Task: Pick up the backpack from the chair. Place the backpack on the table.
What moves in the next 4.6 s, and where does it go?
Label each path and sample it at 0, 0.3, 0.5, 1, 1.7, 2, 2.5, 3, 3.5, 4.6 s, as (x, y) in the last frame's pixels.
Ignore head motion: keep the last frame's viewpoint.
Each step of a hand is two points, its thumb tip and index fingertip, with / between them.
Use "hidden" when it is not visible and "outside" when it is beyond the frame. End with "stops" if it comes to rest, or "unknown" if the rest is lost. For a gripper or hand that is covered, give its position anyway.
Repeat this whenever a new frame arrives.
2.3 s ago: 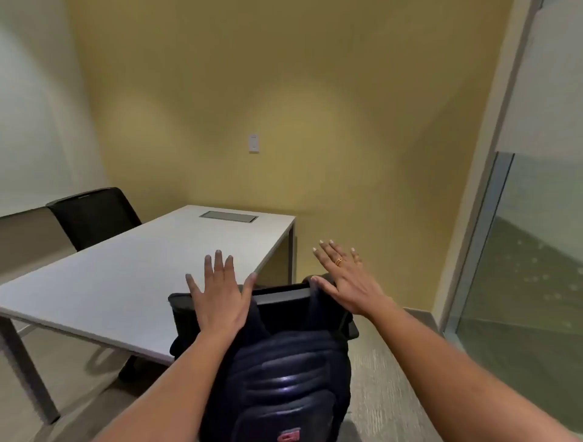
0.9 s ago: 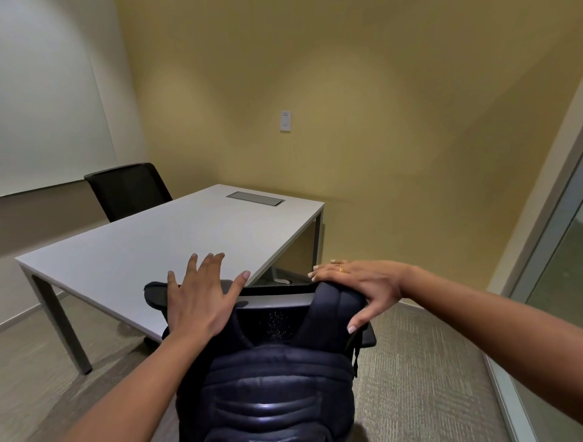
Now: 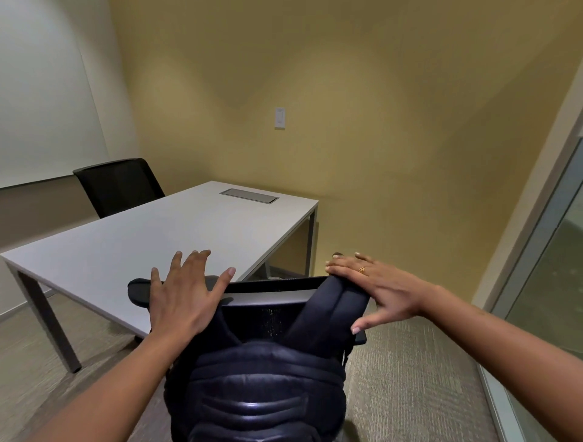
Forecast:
black backpack with red logo: (257, 406) (254, 405) (254, 407) (255, 408) (253, 409) (265, 409) (222, 432) outside outside outside
left hand: (230, 268)/(207, 248) (230, 268)/(208, 248) (230, 268)/(206, 250) (231, 269)/(212, 259) (168, 350)/(221, 288) (181, 336)/(224, 285) (99, 348)/(123, 289) (35, 408)/(109, 313) outside/(281, 406) outside
right hand: (345, 328)/(325, 268) (349, 321)/(326, 264) (341, 324)/(329, 277) (343, 332)/(349, 278) (337, 336)/(345, 284) (344, 349)/(365, 297) (288, 356)/(329, 292) (253, 382)/(312, 274) outside outside

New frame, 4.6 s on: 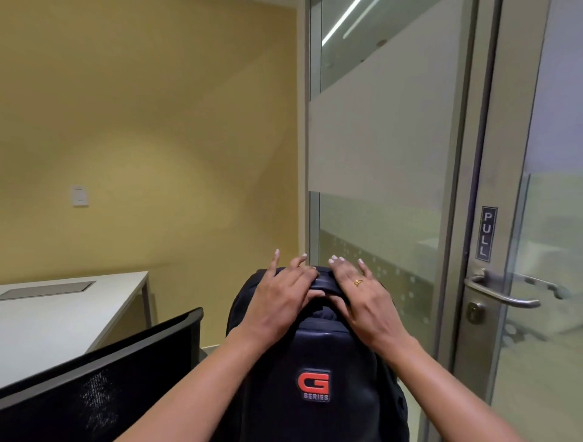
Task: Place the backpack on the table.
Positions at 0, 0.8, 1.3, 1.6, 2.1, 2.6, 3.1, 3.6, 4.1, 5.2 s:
black backpack with red logo: (316, 374) (320, 308) (292, 264) (278, 252) (248, 239) (200, 232) (149, 225) (114, 228) (105, 233) (91, 244)
left hand: (323, 282)/(316, 271) (313, 253)/(300, 249) (288, 228)/(279, 229) (272, 220)/(264, 225) (237, 220)/(231, 218) (189, 213)/(180, 214) (141, 195)/(126, 194) (98, 203)/(85, 198) (91, 211)/(76, 208) (71, 213)/(54, 206)
right hand: (326, 282)/(331, 260) (320, 252)/(319, 242) (292, 228)/(290, 224) (276, 220)/(272, 219) (242, 214)/(236, 215) (194, 207)/(189, 208) (142, 195)/(137, 195) (100, 202)/(95, 202) (92, 211)/(80, 206) (75, 227)/(69, 220)

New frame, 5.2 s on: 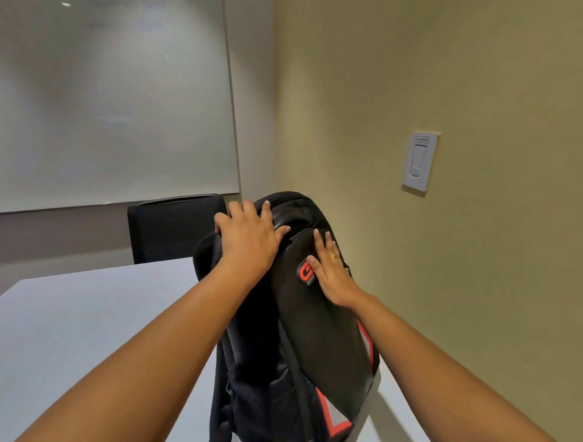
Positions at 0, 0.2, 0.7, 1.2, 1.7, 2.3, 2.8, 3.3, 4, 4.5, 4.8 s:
black backpack with red logo: (293, 326) (290, 328) (294, 326) (304, 326) (368, 324) (378, 316) (387, 315) (385, 310) (376, 302) (390, 309) (388, 310)
left hand: (286, 221)/(264, 192) (282, 225)/(258, 193) (281, 207)/(279, 201) (267, 215)/(281, 199) (387, 222)/(371, 199) (414, 249)/(381, 215) (421, 272)/(397, 207) (361, 239)/(343, 221) (333, 210)/(324, 221) (371, 281)/(347, 252) (368, 286)/(344, 259)
right hand: (308, 254)/(316, 228) (307, 252)/(311, 228) (224, 280)/(291, 227) (257, 288)/(297, 227) (403, 289)/(405, 228) (448, 269)/(442, 221) (465, 263)/(456, 238) (395, 285)/(405, 259) (403, 284)/(410, 251) (397, 286)/(406, 254) (396, 292)/(405, 258)

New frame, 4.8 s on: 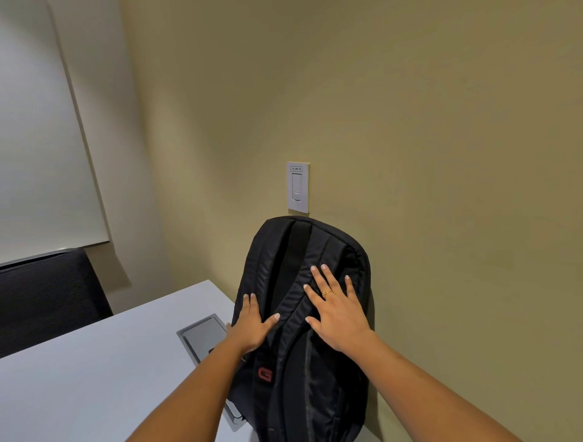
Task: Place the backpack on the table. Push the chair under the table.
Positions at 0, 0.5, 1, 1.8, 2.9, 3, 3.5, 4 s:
left hand: (278, 312)/(250, 291) (275, 329)/(251, 306) (277, 378)/(254, 344) outside unknown
right hand: (304, 311)/(305, 277) (300, 328)/(301, 290) (299, 380)/(302, 335) outside unknown

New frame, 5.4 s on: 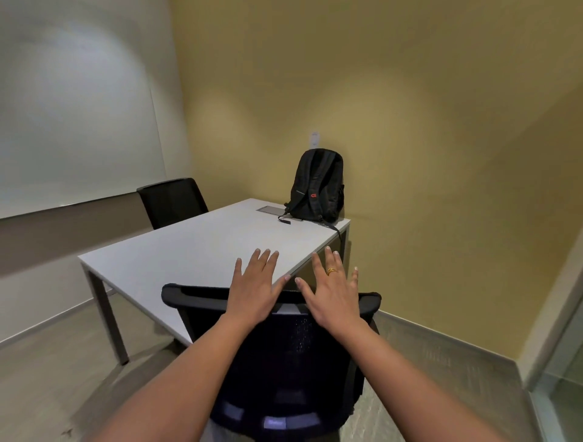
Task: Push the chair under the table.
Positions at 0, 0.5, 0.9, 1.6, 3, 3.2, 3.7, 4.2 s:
black mesh office chair: (281, 365) (273, 371) (270, 365) (277, 353) (364, 290) (368, 279) (378, 255) (381, 241)
left hand: (291, 272)/(276, 247) (258, 288)/(243, 260) (261, 289)/(246, 257) (271, 281)/(255, 252) (361, 239)/(334, 225) (363, 233)/(336, 220) (372, 215)/(348, 205) (371, 206)/(349, 198)
right hand: (298, 274)/(316, 247) (287, 293)/(301, 266) (273, 292)/(290, 266) (287, 287)/(304, 267) (367, 239)/(364, 219) (371, 233)/(365, 215) (377, 216)/(367, 202) (373, 206)/(362, 195)

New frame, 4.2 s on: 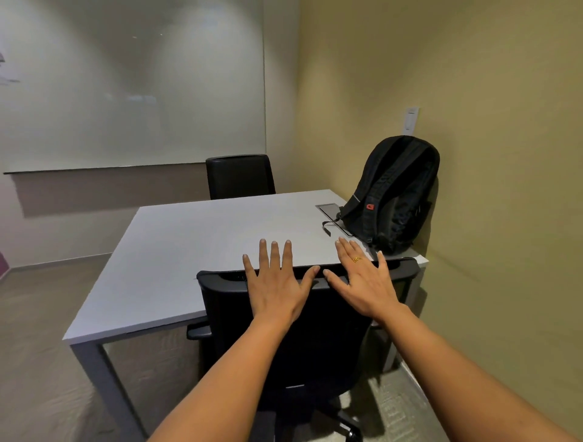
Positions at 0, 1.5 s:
black mesh office chair: (305, 346) (348, 330)
left hand: (317, 265)/(286, 234) (346, 253)/(312, 229)
right hand: (325, 267)/(338, 235) (348, 250)/(355, 223)

